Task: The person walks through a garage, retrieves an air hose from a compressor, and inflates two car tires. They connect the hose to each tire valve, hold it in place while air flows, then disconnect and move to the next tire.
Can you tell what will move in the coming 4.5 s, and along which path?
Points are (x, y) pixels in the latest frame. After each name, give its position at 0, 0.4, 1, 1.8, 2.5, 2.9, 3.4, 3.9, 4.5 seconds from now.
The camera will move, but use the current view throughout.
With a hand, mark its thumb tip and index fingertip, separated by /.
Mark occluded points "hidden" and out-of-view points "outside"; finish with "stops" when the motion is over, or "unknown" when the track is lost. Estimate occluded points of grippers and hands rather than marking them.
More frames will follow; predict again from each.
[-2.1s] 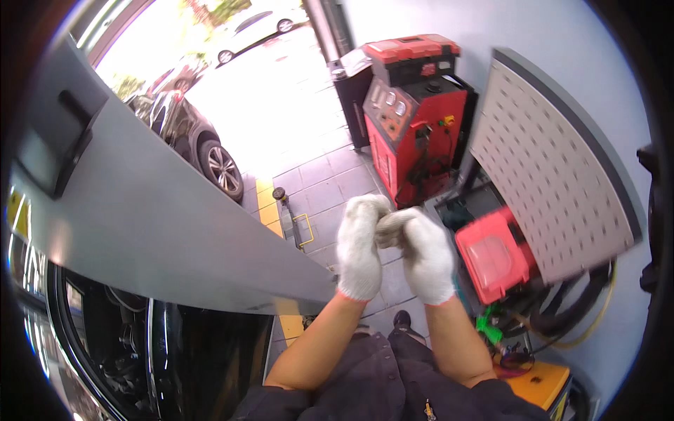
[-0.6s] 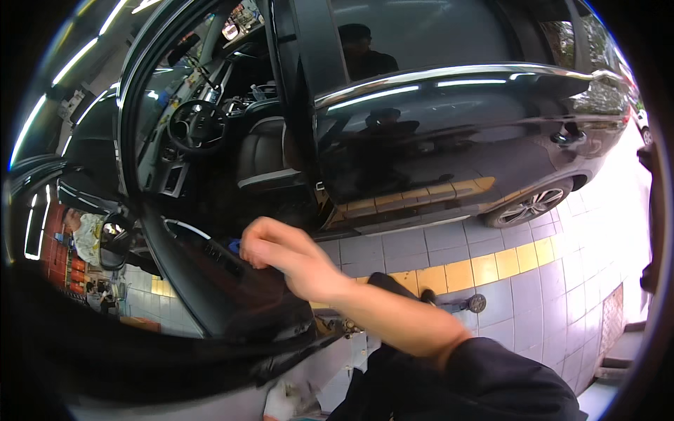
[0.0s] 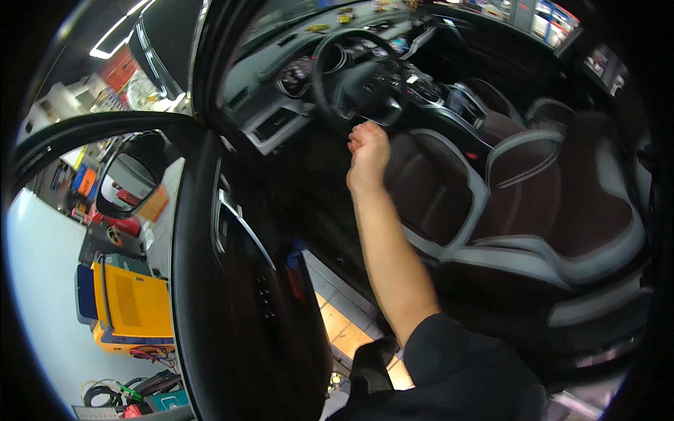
black car driver's door: (237, 279) (237, 279) (237, 279) (237, 279) (226, 289) (282, 282) (333, 213) (302, 201) hidden
left hand: (318, 284)/(315, 281) (290, 191)/(286, 188) (287, 173)/(282, 170) (269, 261)/(260, 251) outside outside/(310, 408) (336, 391)/(341, 377) (324, 375)/(331, 354) outside
right hand: (358, 125)/(361, 119) (361, 47)/(358, 51) (348, 36)/(341, 38) (352, 40)/(346, 40) unknown

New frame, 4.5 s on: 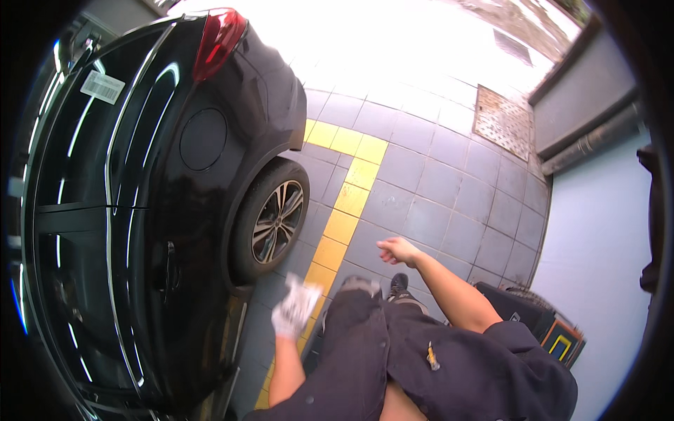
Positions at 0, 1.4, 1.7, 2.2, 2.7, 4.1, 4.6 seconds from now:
left hand: (288, 298)/(299, 287) outside/(255, 1) outside (199, 2)/(200, 3) outside (163, 18)/(163, 19) (134, 39)/(133, 41)
right hand: (377, 244)/(379, 250) (266, 6)/(273, 4) outside/(237, 1) (192, 4)/(189, 9) outside/(169, 3) (160, 24)/(162, 26) (138, 45)/(140, 45)

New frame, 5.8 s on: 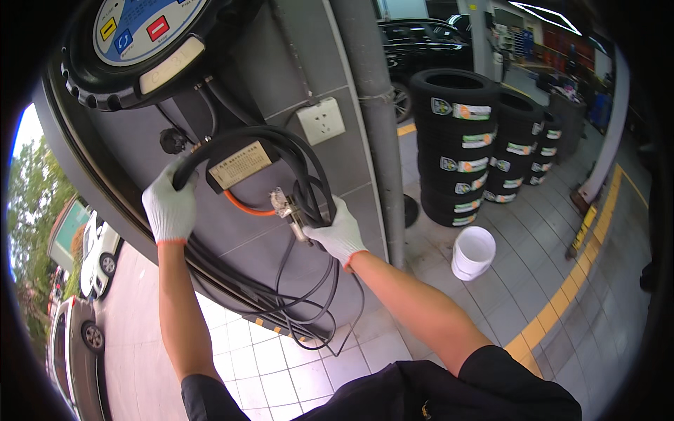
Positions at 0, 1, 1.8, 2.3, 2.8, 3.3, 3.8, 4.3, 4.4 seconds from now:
black air hose with brass chuck: (295, 184) (475, 126) (512, 91) (510, 69) (507, 79) (423, 168) (385, 189) (352, 188) (344, 190)
black pedestal fan: (364, 108) (364, 108) (364, 108) (364, 108) (364, 108) (364, 108) (358, 111) (349, 125) (351, 125)
left hand: (190, 177)/(184, 164) (463, 79)/(455, 79) (501, 48)/(492, 44) (512, 57)/(504, 54) (512, 70)/(496, 66) (443, 165)/(437, 166) (405, 185)/(401, 187) (380, 181)/(369, 188) (374, 184)/(363, 190)
right hand: (305, 230)/(324, 205) (473, 72)/(465, 70) (516, 48)/(512, 48) (521, 49)/(512, 49) (545, 184)/(547, 187) (440, 143)/(437, 147) (376, 124)/(376, 122) (374, 142)/(372, 140) (375, 142)/(372, 139)

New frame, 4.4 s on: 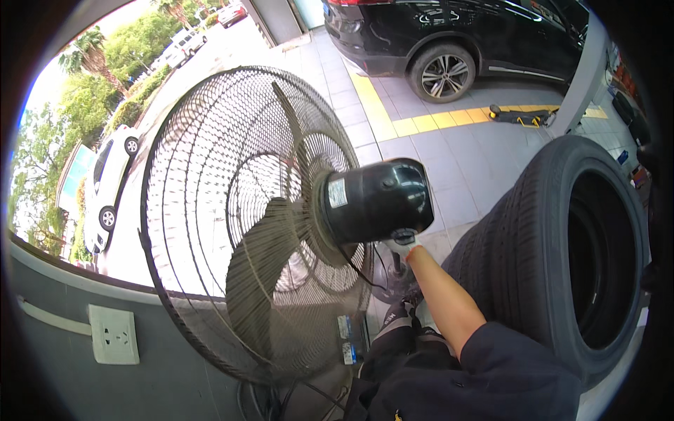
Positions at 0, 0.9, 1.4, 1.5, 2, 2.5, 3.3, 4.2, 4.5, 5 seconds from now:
black air hose with brass chuck: (263, 402) hidden hidden hidden (401, 333) (369, 318) (394, 257) (526, 74) (573, 60) (615, 87)
black pedestal fan: (321, 216) (238, 247) (229, 223) (232, 228) (254, 175) (241, 218) (230, 229) hidden hidden hidden
left hand: outside outside (315, 417)/outside (325, 403)/(317, 413) (373, 342)/(372, 354) (379, 314)/(384, 325) (427, 227)/(415, 236) (498, 88)/(488, 79) (551, 66)/(547, 57) (592, 83)/(590, 88)
right hand: (374, 241)/(375, 223) (281, 221)/(275, 217) (265, 211)/(257, 210) (264, 211)/(256, 209) (290, 177)/(282, 171) (306, 229)/(300, 227) (345, 211)/(346, 218) (551, 59)/(544, 59) (597, 58)/(594, 59) unknown

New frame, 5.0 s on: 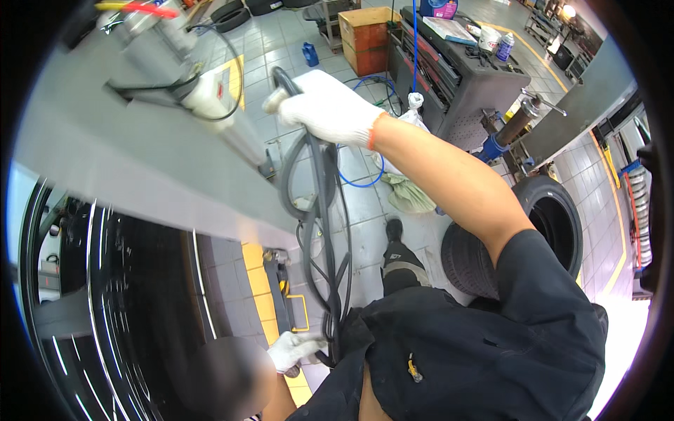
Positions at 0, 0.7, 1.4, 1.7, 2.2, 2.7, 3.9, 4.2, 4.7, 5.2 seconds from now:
black air hose with brass chuck: (319, 216) (247, 30) outside (189, 1) (181, 17) (172, 39) (114, 95) (105, 108) (92, 138) (102, 178)
left hand: (317, 341)/(324, 339) (261, 75)/(267, 79) (169, 17)/(173, 17) (160, 0)/(162, 3) (177, 17)/(176, 18) (163, 35)/(163, 36) (120, 97)/(122, 101) (101, 118)/(102, 122) (90, 148)/(92, 150) (100, 187)/(100, 188)
right hand: (286, 116)/(293, 123) outside outside outside outside (192, 20)/(192, 20) (102, 100)/(101, 102) (95, 117)/(96, 119) (85, 150)/(87, 151) (99, 193)/(102, 193)

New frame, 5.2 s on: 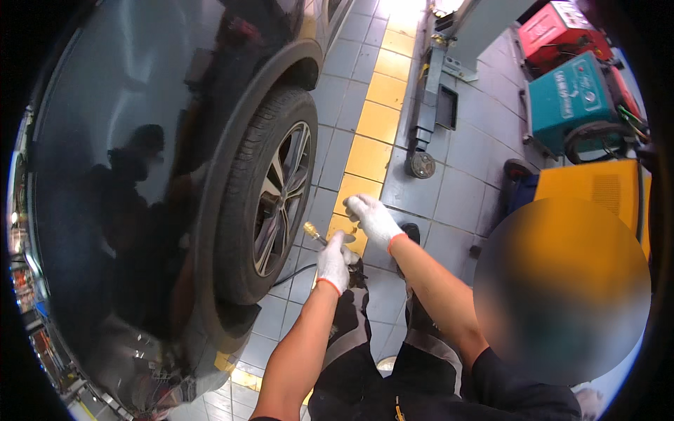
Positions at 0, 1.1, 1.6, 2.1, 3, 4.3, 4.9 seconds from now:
black air hose with brass chuck: (305, 267) (339, 220) (347, 202) (349, 179) (351, 180) (354, 175) (343, 192)
left hand: (340, 234)/(351, 240) (325, 183)/(325, 197) (332, 166)/(335, 163) (299, 147)/(306, 147) (297, 149)/(302, 143) (309, 153)/(316, 153) (304, 164)/(310, 165)
right hand: (349, 201)/(348, 208) (301, 146)/(300, 152) (314, 157)/(317, 161) (335, 121)/(335, 139) (331, 127)/(332, 146) (321, 144)/(323, 148) (305, 152)/(312, 152)

